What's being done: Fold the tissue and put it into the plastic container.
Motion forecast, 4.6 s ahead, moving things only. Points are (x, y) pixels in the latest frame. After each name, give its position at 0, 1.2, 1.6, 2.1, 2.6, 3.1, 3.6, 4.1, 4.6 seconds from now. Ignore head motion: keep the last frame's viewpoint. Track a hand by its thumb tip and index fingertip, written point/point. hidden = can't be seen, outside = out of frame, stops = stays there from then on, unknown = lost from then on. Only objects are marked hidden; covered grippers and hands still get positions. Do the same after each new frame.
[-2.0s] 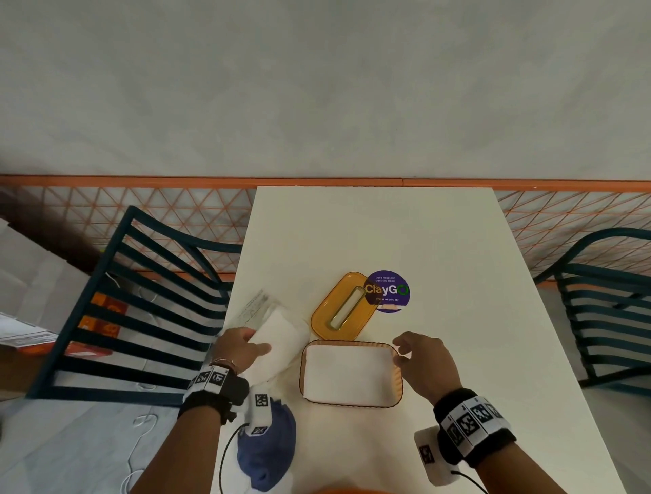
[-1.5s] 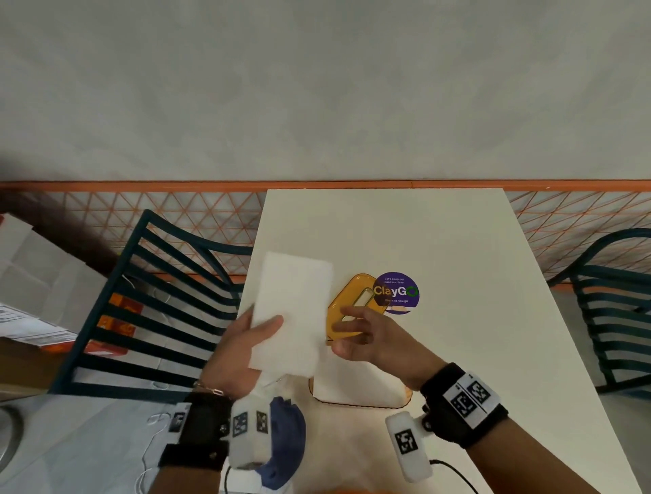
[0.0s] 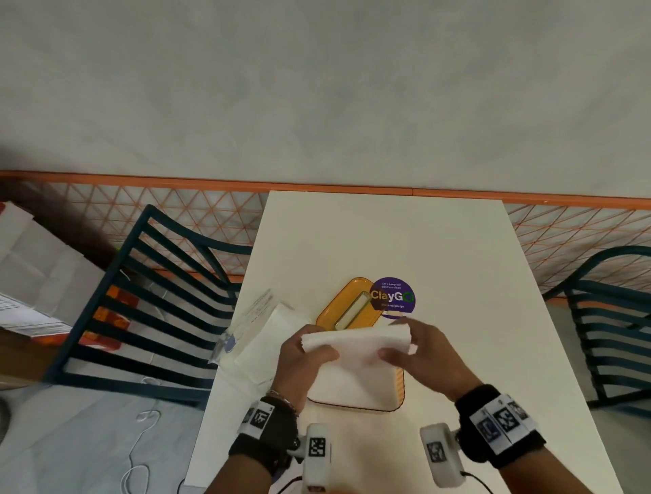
white tissue: (356, 359) (353, 379) (355, 375) (356, 376) (385, 371) (360, 372) (374, 370) stops
clear plastic tissue pack: (259, 338) (259, 338) (259, 338) (259, 338) (259, 338) (266, 337) (251, 319) stops
orange plastic container: (355, 381) (355, 381) (355, 381) (354, 377) (385, 371) (378, 371) stops
left hand: (339, 355)/(332, 341) (326, 374)/(310, 343) (325, 369)/(313, 338) (338, 403)/(345, 370) (364, 381)/(356, 363) (252, 319)/(242, 310) (234, 308)/(220, 316) (370, 401)/(375, 366) (366, 397)/(368, 363)
right hand: (380, 354)/(384, 336) (378, 365)/(379, 354) (379, 362)/(383, 346) (395, 370)/(399, 360) (426, 365)/(427, 348) (357, 356)/(357, 345) (400, 391)/(392, 364) (402, 405)/(392, 353) (398, 399)/(391, 357)

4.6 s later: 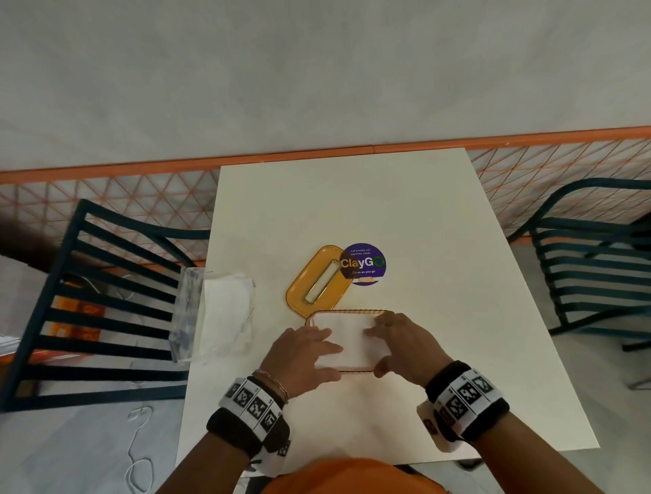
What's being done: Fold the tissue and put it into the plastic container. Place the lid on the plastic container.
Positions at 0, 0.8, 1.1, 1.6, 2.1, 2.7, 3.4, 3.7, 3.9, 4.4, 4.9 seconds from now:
left hand: (343, 370)/(342, 336) (350, 357)/(348, 327) (348, 348)/(344, 341) (343, 340)/(340, 340) (346, 346)/(341, 342) (360, 362)/(343, 341) (345, 323)/(340, 320) (337, 333)/(336, 329) (330, 352)/(338, 341) (348, 355)/(348, 330) (344, 360)/(354, 331)
right hand: (374, 367)/(364, 326) (376, 348)/(368, 345) (388, 349)/(380, 345) (385, 342)/(384, 346) (386, 353)/(383, 351) (390, 349)/(388, 354) (378, 327)/(373, 324) (383, 334)/(376, 334) (389, 348)/(379, 348) (388, 352)/(378, 345) (360, 369)/(363, 340)

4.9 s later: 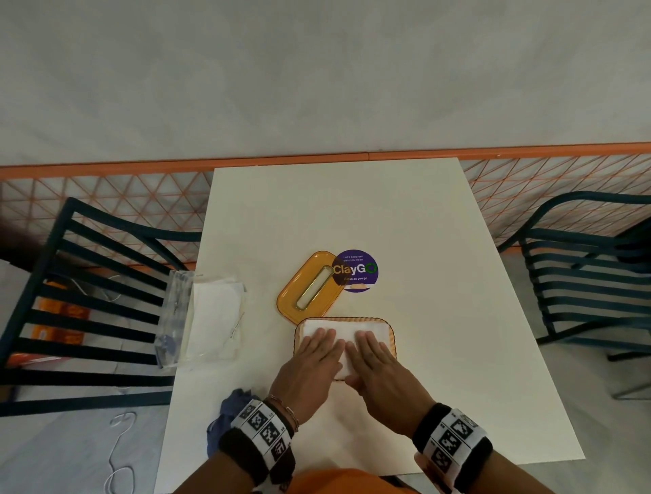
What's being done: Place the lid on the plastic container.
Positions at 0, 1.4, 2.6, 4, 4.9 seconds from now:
orange slotted lid: (312, 287) (354, 336) (352, 347) stops
left hand: (333, 368)/(345, 338) (340, 383)/(355, 292) (341, 352)/(337, 332) (343, 350)/(332, 346) (315, 332)/(322, 328)
right hand: (350, 377)/(354, 348) (366, 379)/(371, 341) (379, 359)/(372, 338) (358, 339)/(368, 344) (379, 335)/(377, 338)

